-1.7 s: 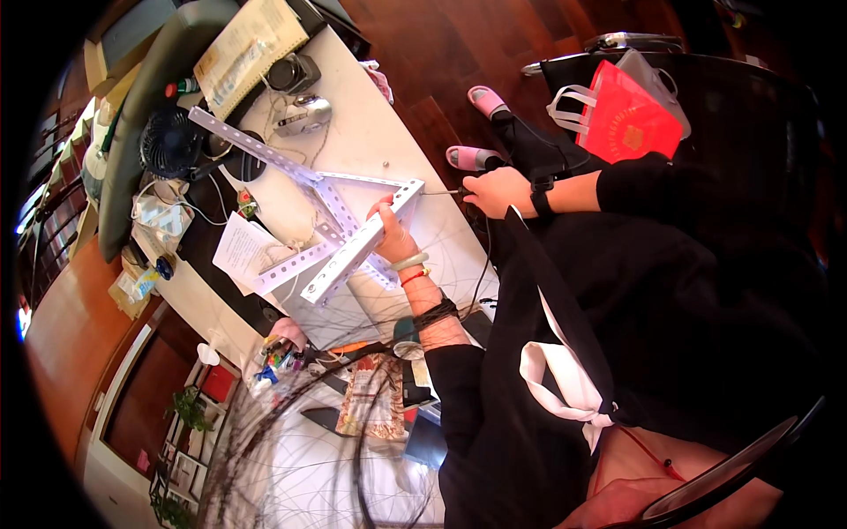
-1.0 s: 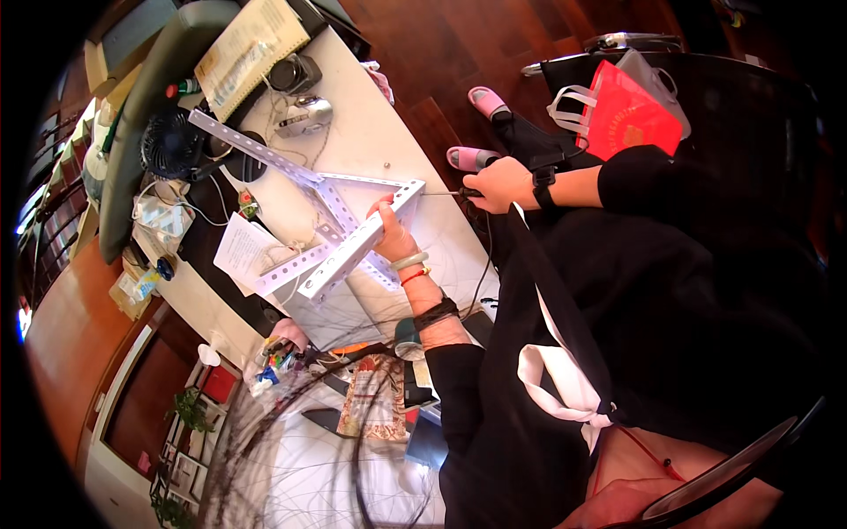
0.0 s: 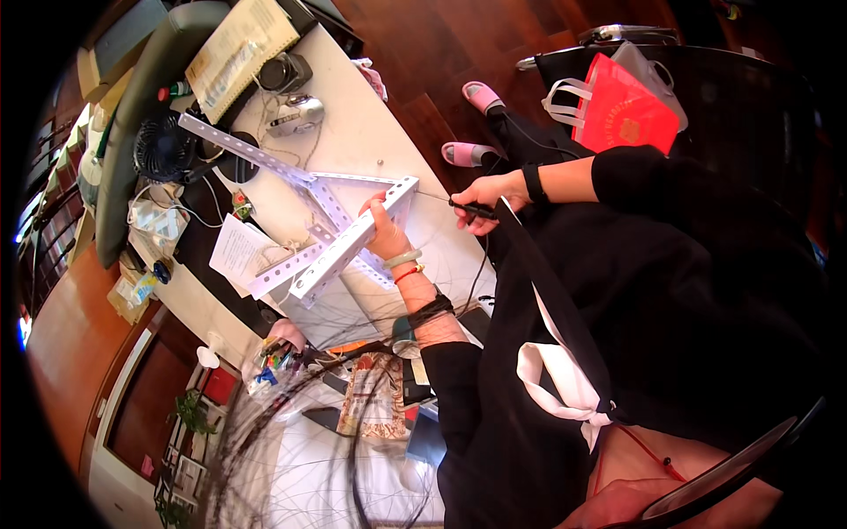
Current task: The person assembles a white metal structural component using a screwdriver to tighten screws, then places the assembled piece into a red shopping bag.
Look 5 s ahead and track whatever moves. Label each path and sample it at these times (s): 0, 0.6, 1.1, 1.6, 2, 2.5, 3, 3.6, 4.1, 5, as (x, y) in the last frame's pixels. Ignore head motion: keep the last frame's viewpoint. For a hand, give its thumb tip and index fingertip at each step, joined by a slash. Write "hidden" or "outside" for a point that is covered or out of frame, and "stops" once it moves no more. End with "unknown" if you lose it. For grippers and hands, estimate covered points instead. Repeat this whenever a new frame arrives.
black-handled screwdriver: (457, 204) (457, 204) (455, 194) (459, 175) (434, 168) (436, 175) (431, 169) (429, 164) (376, 144) (368, 194)
white perforated metal frame: (310, 186) (309, 189) (308, 189) (310, 189) (313, 190) (311, 191) (309, 190) (311, 192) (325, 218) (325, 218)
white perforated metal bar: (355, 237) (354, 239) (354, 238) (357, 241) (361, 243) (359, 240) (376, 244) (389, 267) (402, 290) (500, 269)
small metal nut: (380, 163) (380, 163) (380, 163) (380, 163) (380, 163) (380, 163) (380, 163) (380, 163) (380, 163) (397, 205)
left hand: (375, 201)/(377, 197) (373, 202)/(377, 198) (371, 203)/(375, 198) (377, 203)/(377, 200) (379, 203)/(380, 198) (376, 204)/(376, 201) (390, 202)/(387, 198) (389, 228)/(385, 223) (383, 287)/(383, 270) (472, 275)/(469, 262)
right hand: (454, 202)/(462, 216) (458, 204)/(461, 219) (457, 191)/(468, 205) (466, 184)/(479, 174) (416, 184)/(421, 195) (419, 187)/(418, 196) (417, 186)/(418, 193) (416, 178)/(415, 183) (390, 154)/(381, 147) (396, 198)/(396, 187)

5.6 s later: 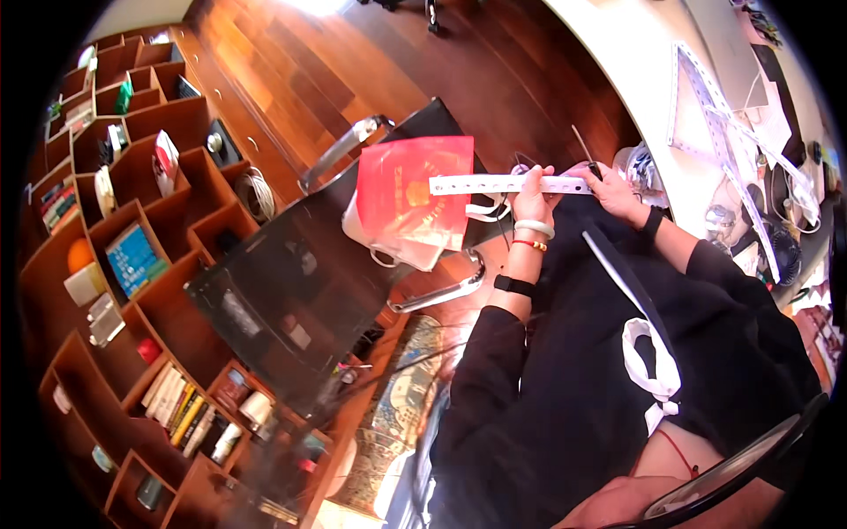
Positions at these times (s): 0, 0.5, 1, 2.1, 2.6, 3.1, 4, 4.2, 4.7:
black-handled screwdriver: (592, 163) (577, 168) (589, 170) (617, 168) (628, 159) (618, 160) (511, 190) (596, 122) (453, 126)
white perforated metal bar: (508, 184) (499, 196) (510, 197) (542, 181) (540, 171) (535, 193) (487, 240) (473, 225) (473, 225)
red shopping bag: (413, 192) (413, 192) (413, 192) (416, 191) (414, 200) (435, 190) (491, 244) (464, 230) (446, 248)
left hand: (533, 166)/(540, 166) (523, 176)/(534, 181) (541, 177)/(546, 181) (498, 206)/(490, 191) (481, 233)/(478, 232) (387, 221)/(405, 216) (374, 349)/(395, 354) (350, 370)/(369, 368) (318, 354)/(332, 350)
right hand: (579, 172)/(574, 174) (565, 176)/(563, 188) (575, 176)/(575, 187) (605, 176)/(608, 187) (617, 169)/(618, 180) (604, 169)/(609, 179) (506, 204)/(509, 198) (566, 139)/(585, 117) (439, 149)/(445, 152)

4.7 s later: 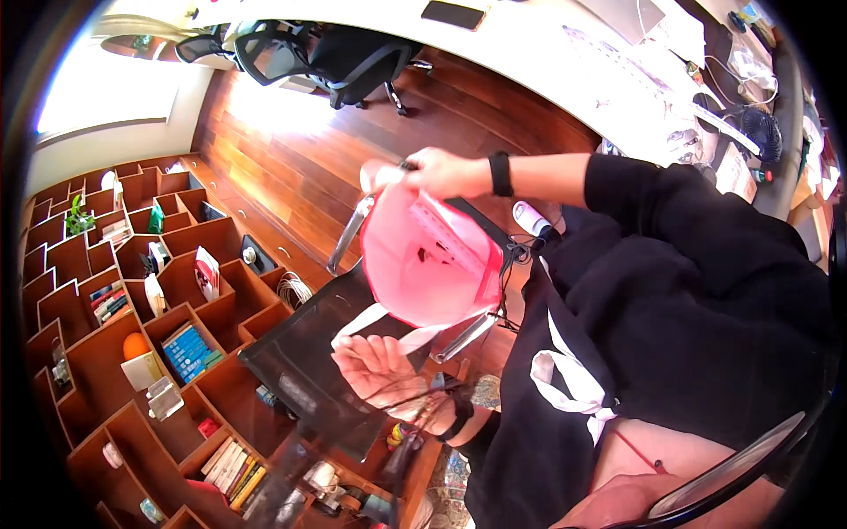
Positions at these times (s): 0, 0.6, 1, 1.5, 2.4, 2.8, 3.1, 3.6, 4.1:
black-handled screwdriver: (404, 167) (402, 194) (556, 153) (729, 115) (734, 122) (713, 97) (711, 98) (699, 72) (687, 67)
white perforated metal frame: (641, 81) (641, 81) (641, 81) (641, 81) (660, 90) (633, 97) (620, 103) (633, 88) (619, 96)
red shopping bag: (430, 258) (400, 291) (431, 269) (433, 262) (513, 210) stops
left hand: (337, 354)/(345, 343) (351, 356)/(354, 350) (390, 293)/(395, 293) (407, 262)/(414, 264) (533, 86)/(515, 70) (609, 58)/(610, 66) (573, 66)/(555, 67) (648, 53)/(646, 50) (629, 70)/(635, 62)
right hand: (399, 185)/(407, 188) (407, 202)/(411, 201) (551, 162)/(552, 160) (716, 119)/(734, 114) (723, 110)/(735, 104) (703, 85)/(717, 79) (700, 89)/(716, 81) (694, 77)/(704, 62) (677, 66)/(692, 48)

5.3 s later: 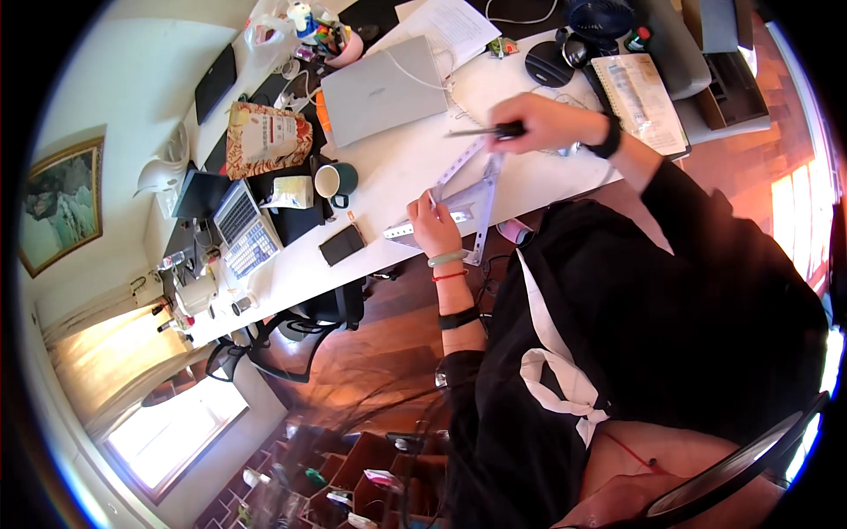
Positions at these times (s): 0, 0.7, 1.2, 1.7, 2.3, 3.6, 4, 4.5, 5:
black-handled screwdriver: (498, 131) (563, 86) (499, 29) (544, 63) (540, 184) (523, 118) (499, 108) (519, 125) (515, 117)
white perforated metal frame: (480, 183) (473, 174) (468, 165) (472, 167) (477, 171) (481, 165) (476, 166) (475, 165) (464, 173)
left hand: (438, 207)/(431, 193) (423, 201)/(420, 198) (446, 194)/(432, 193) (427, 251)/(400, 257) (506, 234)/(504, 226) (492, 261)/(469, 244) (512, 233)/(506, 223) (509, 233)/(507, 226) (462, 296)/(466, 298)
right hand: (504, 149)/(494, 145) (552, 111)/(547, 102) (489, 38)/(483, 44) (534, 75)/(530, 71) (536, 190)/(549, 183) (508, 132)/(520, 123) (484, 118)/(494, 124) (508, 133)/(512, 140) (512, 177)/(508, 174)

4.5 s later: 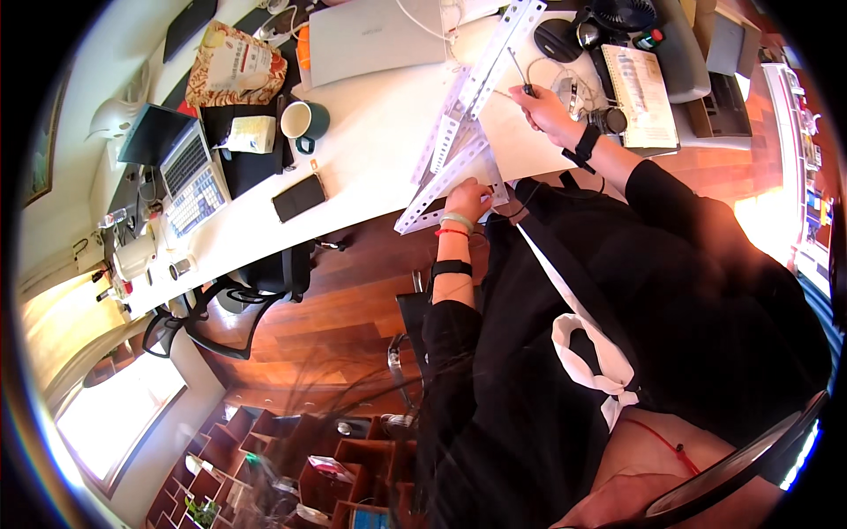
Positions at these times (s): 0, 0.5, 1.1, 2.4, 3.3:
black-handled screwdriver: (527, 87) (525, 78) (523, 67) (482, 65) (572, 60)
white perforated metal frame: (463, 126) (453, 128) (478, 119) (439, 158) (418, 153)
red shopping bag: (434, 342) (434, 342) (458, 358) (432, 362) hidden
left hand: (491, 200)/(489, 193) (437, 262)/(442, 265) (451, 316)/(452, 316) (374, 232)/(395, 243) (354, 274)/(335, 223)
right hand: (514, 92)/(516, 101) (516, 135)/(510, 132) (519, 60)/(513, 61) (460, 86)/(460, 80) (542, 67)/(555, 77)

